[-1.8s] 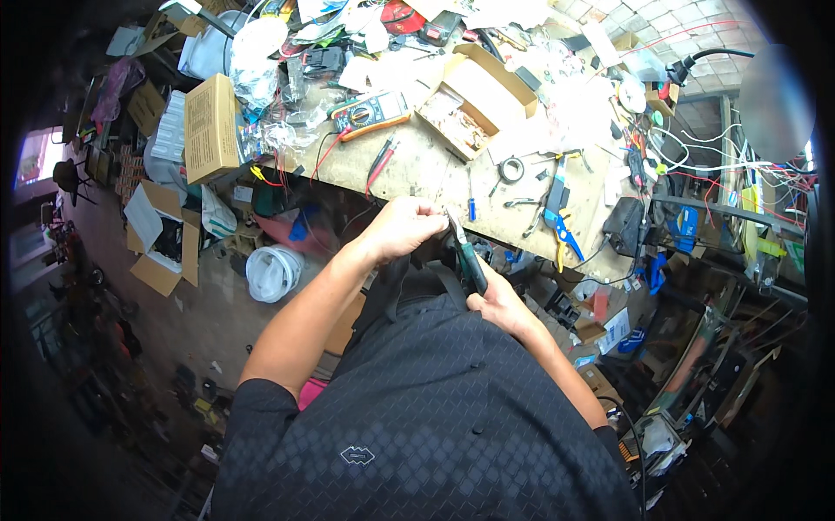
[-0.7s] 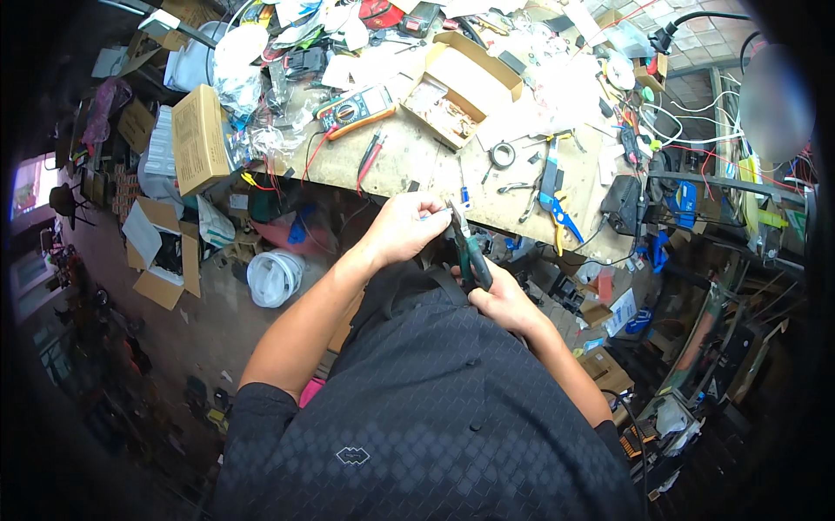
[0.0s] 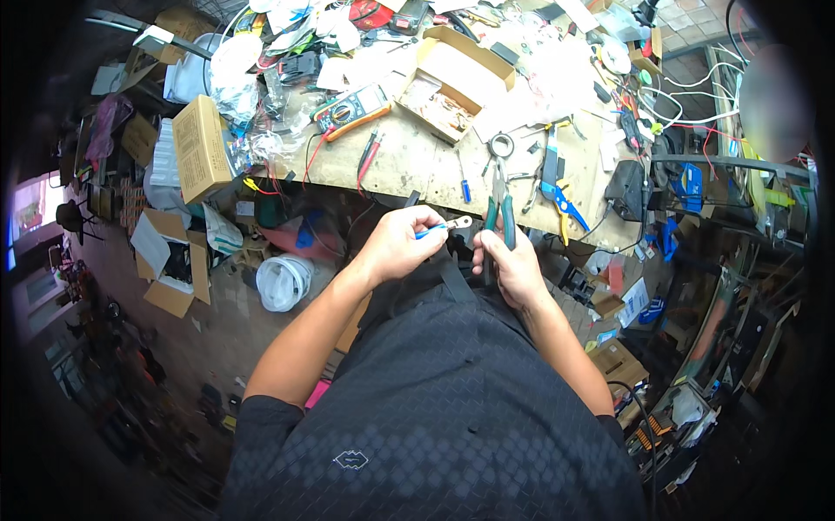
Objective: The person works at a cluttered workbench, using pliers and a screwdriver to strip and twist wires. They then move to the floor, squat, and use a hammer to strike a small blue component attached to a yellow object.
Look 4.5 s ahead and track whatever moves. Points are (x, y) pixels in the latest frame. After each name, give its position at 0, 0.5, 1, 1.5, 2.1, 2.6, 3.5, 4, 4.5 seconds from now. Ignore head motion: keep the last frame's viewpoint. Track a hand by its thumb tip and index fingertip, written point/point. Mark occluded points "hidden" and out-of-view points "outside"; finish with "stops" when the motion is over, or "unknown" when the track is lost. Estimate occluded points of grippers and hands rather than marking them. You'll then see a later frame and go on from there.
green-handled pliers: (500, 208) (490, 209) (476, 228) (505, 233) (486, 255) (455, 249) stops
blue cable with copper ring lug and black module: (441, 228) (445, 260) (447, 274) (435, 243) (419, 220) (417, 212) (415, 218) stops
left hand: (443, 235)/(441, 235) (448, 265)/(451, 262) (446, 281)/(447, 283) (431, 252)/(437, 254) (417, 230)/(421, 234) (415, 220)/(419, 225) (415, 227)/(413, 230) (415, 225)/(414, 228) (419, 227)/(421, 229)
right hand: (483, 236)/(481, 223) (475, 246)/(472, 222) (467, 265)/(464, 246) (496, 265)/(496, 243) (494, 292)/(484, 275) (475, 288)/(457, 261) (475, 292)/(458, 261) (475, 289)/(463, 269) (472, 287)/(470, 280)

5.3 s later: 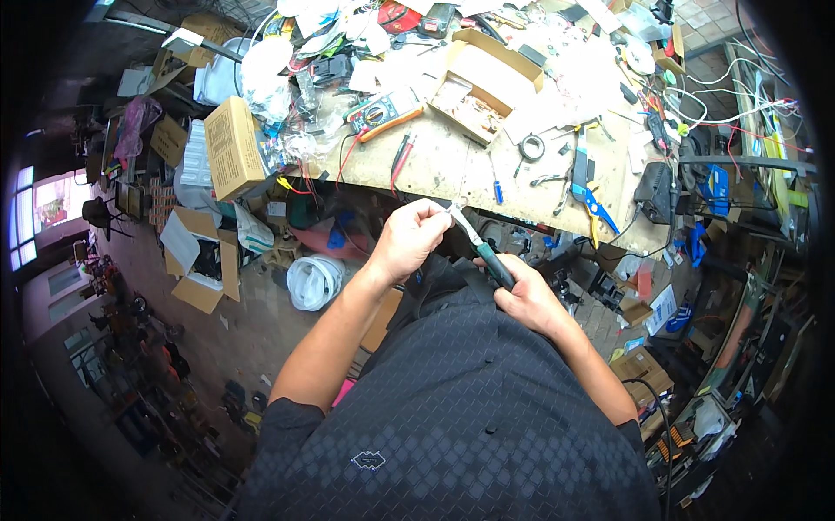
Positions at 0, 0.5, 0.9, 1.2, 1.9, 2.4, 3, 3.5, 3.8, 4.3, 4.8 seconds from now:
green-handled pliers: (484, 250) (482, 251) (482, 252) (486, 257) (496, 268) (496, 245) (491, 242) (506, 232) (491, 233) (475, 229) (469, 228)
blue cable with copper ring lug and black module: (450, 212) (449, 215) (454, 214) (459, 216) (464, 228) (457, 206) (452, 210) (441, 194) (440, 196) (433, 199) (433, 197)
left hand: (449, 217)/(450, 223) (447, 221)/(447, 229) (451, 221)/(452, 229) (456, 224)/(455, 231) (485, 233)/(480, 236) (465, 212)/(468, 202) (458, 214)/(459, 210) (442, 202)/(445, 202) (441, 204)/(447, 202) (441, 202)/(438, 197) (439, 199)/(436, 193)
right hand: (502, 293)/(482, 263) (501, 296)/(482, 267) (496, 296)/(491, 257) (487, 303)/(489, 276) (491, 297)/(496, 271) (499, 280)/(496, 260) (503, 283)/(501, 239) (511, 287)/(498, 239) (504, 288)/(487, 244) (494, 277)/(475, 258) (484, 271)/(477, 265)

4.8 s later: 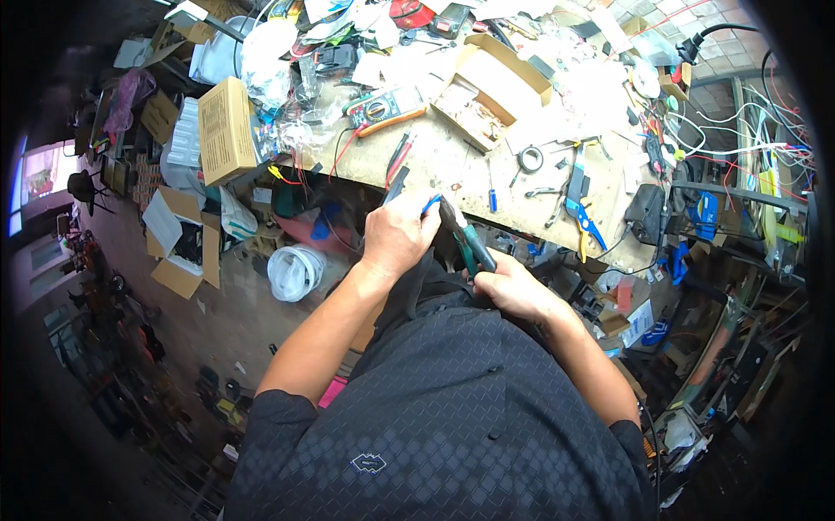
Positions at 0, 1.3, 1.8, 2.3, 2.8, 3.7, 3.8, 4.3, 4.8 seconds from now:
green-handled pliers: (466, 237) (471, 249) (517, 225) (539, 217) stops
blue cable with copper ring lug and black module: (432, 203) (436, 208) (424, 203) (433, 217) (443, 219) (552, 327) (556, 346) (556, 418) (557, 423)
left hand: (438, 206)/(435, 199) (452, 213)/(446, 215) (419, 202)/(429, 209) (427, 214)/(438, 220) (437, 219)/(447, 225) (546, 340)/(565, 330) (550, 356)/(566, 349) (554, 423)/(554, 416) (555, 427)/(554, 420)
right hand: (477, 281)/(470, 275) (471, 281)/(468, 275) (509, 254)/(507, 253) (525, 238)/(547, 223) (512, 223)/(543, 201) (579, 330)/(557, 331) (581, 352)/(556, 355) (565, 430)/(549, 423) (515, 457)/(510, 442)

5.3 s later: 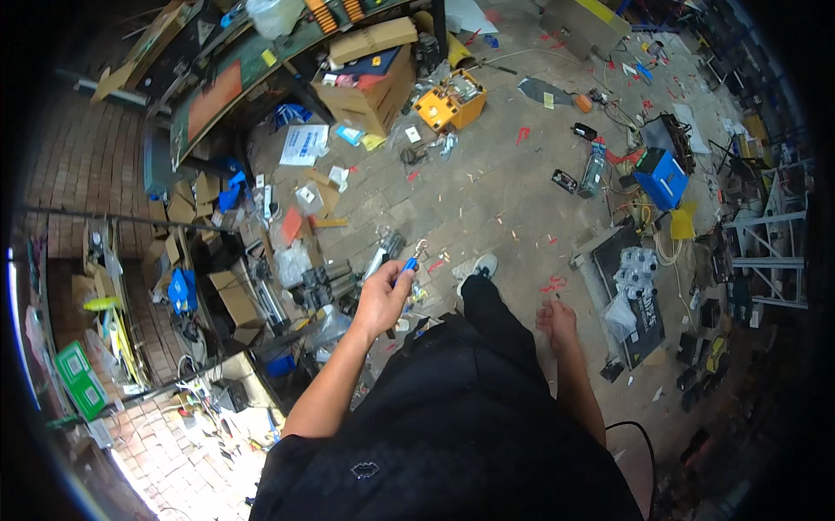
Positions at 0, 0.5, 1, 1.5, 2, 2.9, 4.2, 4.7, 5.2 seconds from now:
blue cable with copper ring lug and black module: (411, 264) (486, 116) (496, 33) (477, 0) (478, 12) (470, 68) (459, 66) stops
claw hammer: (501, 68) (501, 68) (501, 68) (501, 68) (501, 68) (493, 69) (470, 50) stops
left hand: (410, 274)/(412, 273) (485, 121)/(487, 129) (497, 34)/(501, 41) outside/(485, 5) (482, 11)/(485, 15) (471, 68)/(475, 70) (461, 66)/(463, 71) stops
right hand: (553, 298)/(543, 303) (604, 230)/(598, 234) (625, 186)/(625, 189) (598, 51)/(599, 55) (538, 9)/(540, 13) (502, 71)/(501, 68) (477, 51)/(479, 52) stops

